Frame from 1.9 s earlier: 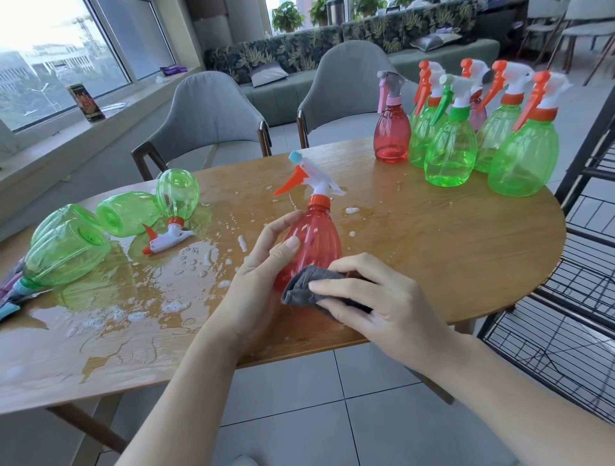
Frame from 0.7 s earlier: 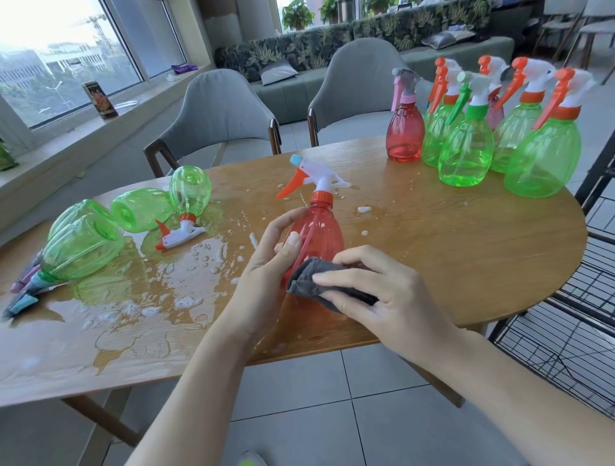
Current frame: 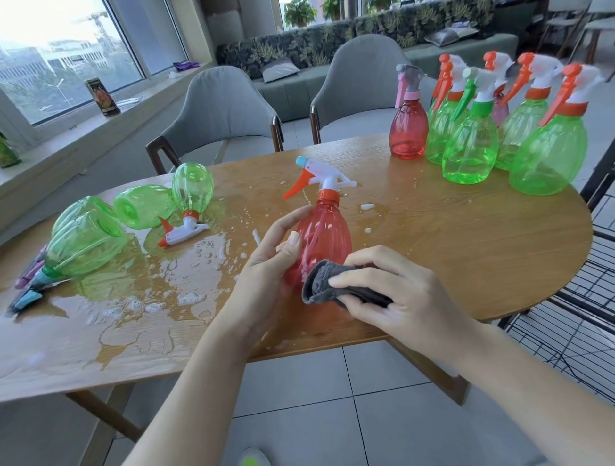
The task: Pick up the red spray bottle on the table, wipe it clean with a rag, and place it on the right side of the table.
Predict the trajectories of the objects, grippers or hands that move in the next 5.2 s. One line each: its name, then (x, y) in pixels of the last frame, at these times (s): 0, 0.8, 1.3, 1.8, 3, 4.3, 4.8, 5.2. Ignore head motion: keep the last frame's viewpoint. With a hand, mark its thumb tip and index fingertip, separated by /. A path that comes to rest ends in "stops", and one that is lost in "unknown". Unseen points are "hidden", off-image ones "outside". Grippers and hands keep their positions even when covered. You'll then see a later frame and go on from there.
red spray bottle with white and orange trigger: (325, 236) (324, 235) (328, 244) (322, 239) (323, 247) (316, 239) (325, 248) (318, 249)
dark gray rag: (349, 262) (352, 270) (372, 259) (361, 267) (360, 248) (335, 293) (366, 240) (360, 253)

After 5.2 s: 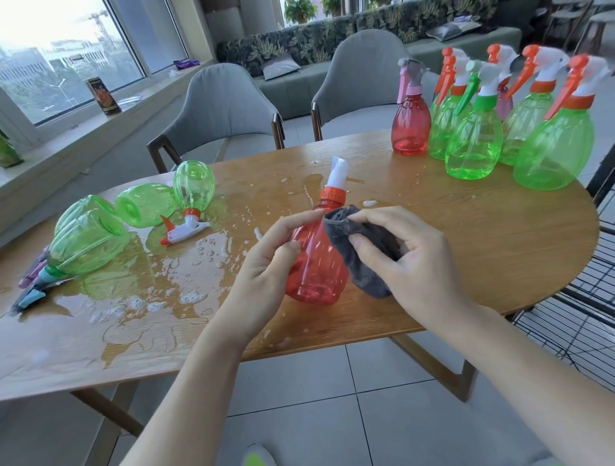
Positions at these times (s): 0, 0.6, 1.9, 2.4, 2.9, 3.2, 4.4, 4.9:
red spray bottle with white and orange trigger: (320, 246) (307, 235) (313, 234) (316, 234) (321, 244) (320, 242) (311, 242) (307, 232)
dark gray rag: (362, 250) (329, 290) (345, 280) (341, 286) (363, 248) (360, 247) (355, 255) (338, 274)
left hand: (292, 241)/(323, 217) (289, 226)/(301, 205) (304, 237)/(306, 207) (302, 242)/(304, 209) (305, 252)/(317, 216) (311, 240)/(316, 214) (299, 243)/(305, 212) (298, 234)/(298, 208)
right hand: (356, 240)/(349, 224) (336, 285)/(327, 276) (341, 277)/(336, 262) (346, 283)/(337, 273) (357, 239)/(350, 222) (355, 238)/(349, 223) (349, 243)/(345, 230) (341, 274)/(332, 262)

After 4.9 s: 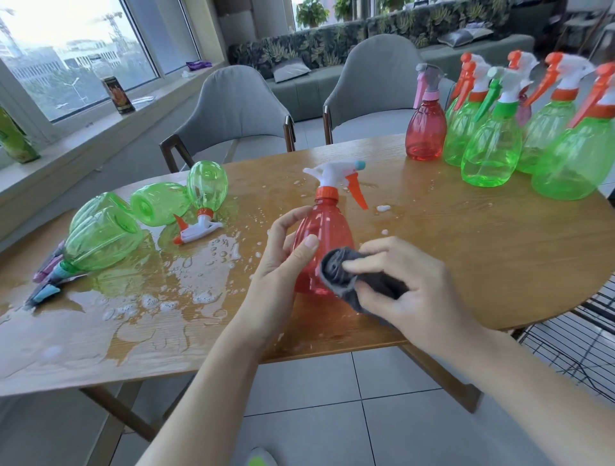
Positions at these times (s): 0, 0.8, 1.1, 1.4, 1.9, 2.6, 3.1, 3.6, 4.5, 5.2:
red spray bottle with white and orange trigger: (324, 235) (337, 250) (325, 244) (326, 243) (321, 236) (326, 241) (327, 235) (333, 222) (334, 226) (338, 231)
dark gray rag: (356, 279) (376, 241) (365, 265) (363, 268) (367, 275) (374, 265) (379, 259) (351, 261) (374, 245) (432, 204)
left hand: (315, 237)/(315, 211) (313, 253)/(326, 223) (314, 238)/(323, 212) (319, 240)/(323, 211) (307, 224)/(310, 200) (313, 226)/(322, 202) (316, 213)/(322, 196) (317, 194)/(326, 213) (321, 198)/(317, 200) (368, 238)/(322, 201)
right hand: (358, 279)/(349, 267) (377, 227)/(372, 207) (367, 255)/(360, 237) (364, 260)/(355, 242) (370, 275)/(359, 254) (370, 251)/(364, 230) (376, 246)/(369, 227) (369, 255)/(360, 242) (380, 244)/(375, 225) (436, 186)/(436, 169)

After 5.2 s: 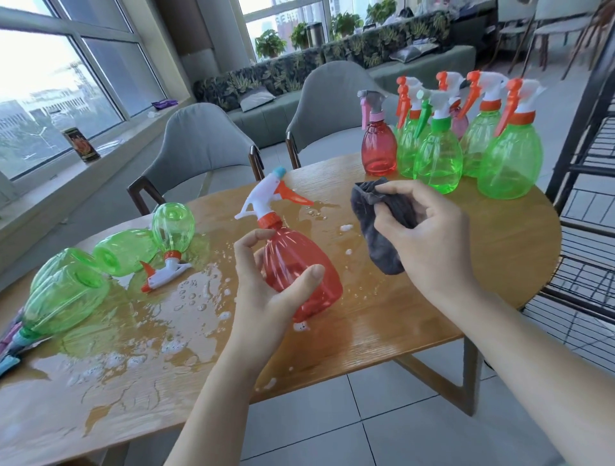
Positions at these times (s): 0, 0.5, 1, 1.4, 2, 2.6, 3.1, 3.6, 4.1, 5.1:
red spray bottle with white and orange trigger: (293, 262) (329, 260) (342, 263) (333, 262) (324, 265) (325, 265) (328, 267) (322, 265) (345, 271) (338, 263)
dark gray rag: (380, 224) (385, 205) (386, 204) (380, 230) (401, 244) (382, 224) (390, 241) (403, 257) (414, 212) (385, 266)
left hand: (321, 266)/(275, 235) (358, 293)/(316, 227) (365, 303)/(339, 239) (363, 295)/(329, 237) (355, 297)/(316, 241) (357, 298)/(317, 244) (361, 304)/(322, 249) (354, 296)/(313, 245) (362, 316)/(352, 253) (360, 301)/(323, 231)
right hand: (380, 207)/(377, 191) (385, 192)/(380, 176) (391, 199)/(388, 186) (385, 230)/(384, 218) (398, 236)/(394, 225) (385, 203)/(371, 199) (385, 217)/(391, 237) (403, 234)/(406, 248) (419, 193)/(394, 176) (374, 236)/(367, 243)

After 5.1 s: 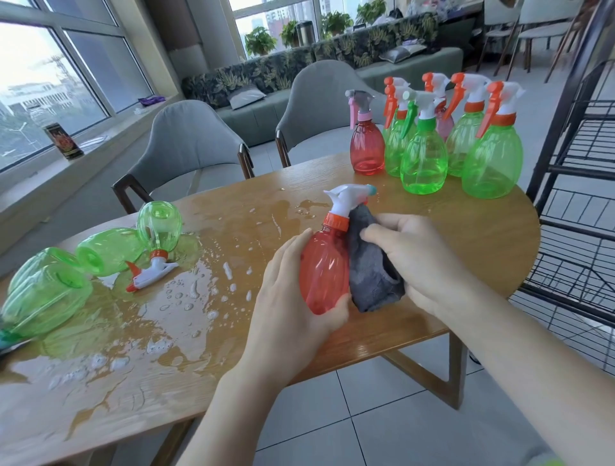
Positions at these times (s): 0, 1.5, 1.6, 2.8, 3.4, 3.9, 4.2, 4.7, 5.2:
red spray bottle with white and orange trigger: (325, 261) (338, 260) (336, 261) stops
dark gray rag: (371, 264) (372, 251) (375, 253) (354, 225) (393, 219) (371, 189) (368, 207) (377, 196) (382, 213)
left hand: (346, 298)/(310, 229) (368, 294)/(322, 228) (362, 292)/(325, 228) (362, 294)/(325, 225) (353, 285)/(325, 225) (355, 297)/(337, 233) (354, 295)/(335, 233) stops
right hand: (360, 235)/(354, 241) (343, 215)/(345, 232) (345, 216)/(345, 229) (344, 217)/(340, 200) (387, 196)/(382, 179) (379, 165)/(376, 144) (368, 193)/(361, 176) (378, 180)/(375, 164) (378, 199)/(372, 183)

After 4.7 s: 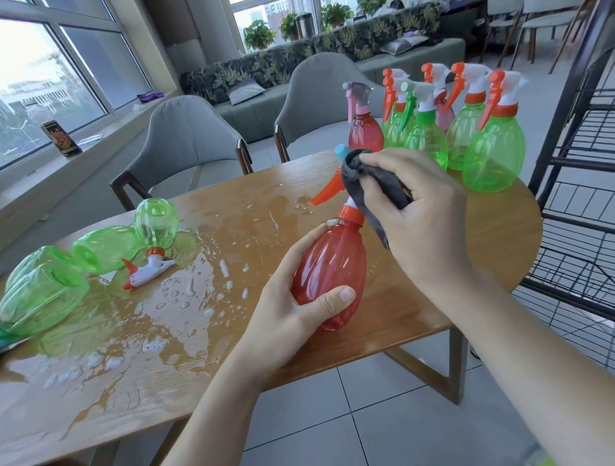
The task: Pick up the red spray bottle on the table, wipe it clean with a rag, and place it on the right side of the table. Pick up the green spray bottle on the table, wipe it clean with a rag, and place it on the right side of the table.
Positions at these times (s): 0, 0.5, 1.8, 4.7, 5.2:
red spray bottle with white and orange trigger: (332, 261) (331, 260) (426, 181) (445, 170) (445, 170)
dark gray rag: (373, 190) (379, 208) (491, 229) (324, 299) (345, 297)
green spray bottle with white and orange trigger: (156, 230) (156, 230) (156, 230) (206, 264) (245, 293)
left hand: (349, 292)/(328, 230) (346, 293)/(326, 229) (434, 212)/(396, 174) (189, 286)/(212, 226) (247, 294)/(225, 243)
right hand: (374, 174)/(371, 157) (375, 194)/(368, 177) (496, 194)/(498, 185) (306, 260)/(307, 258) (327, 254)/(328, 251)

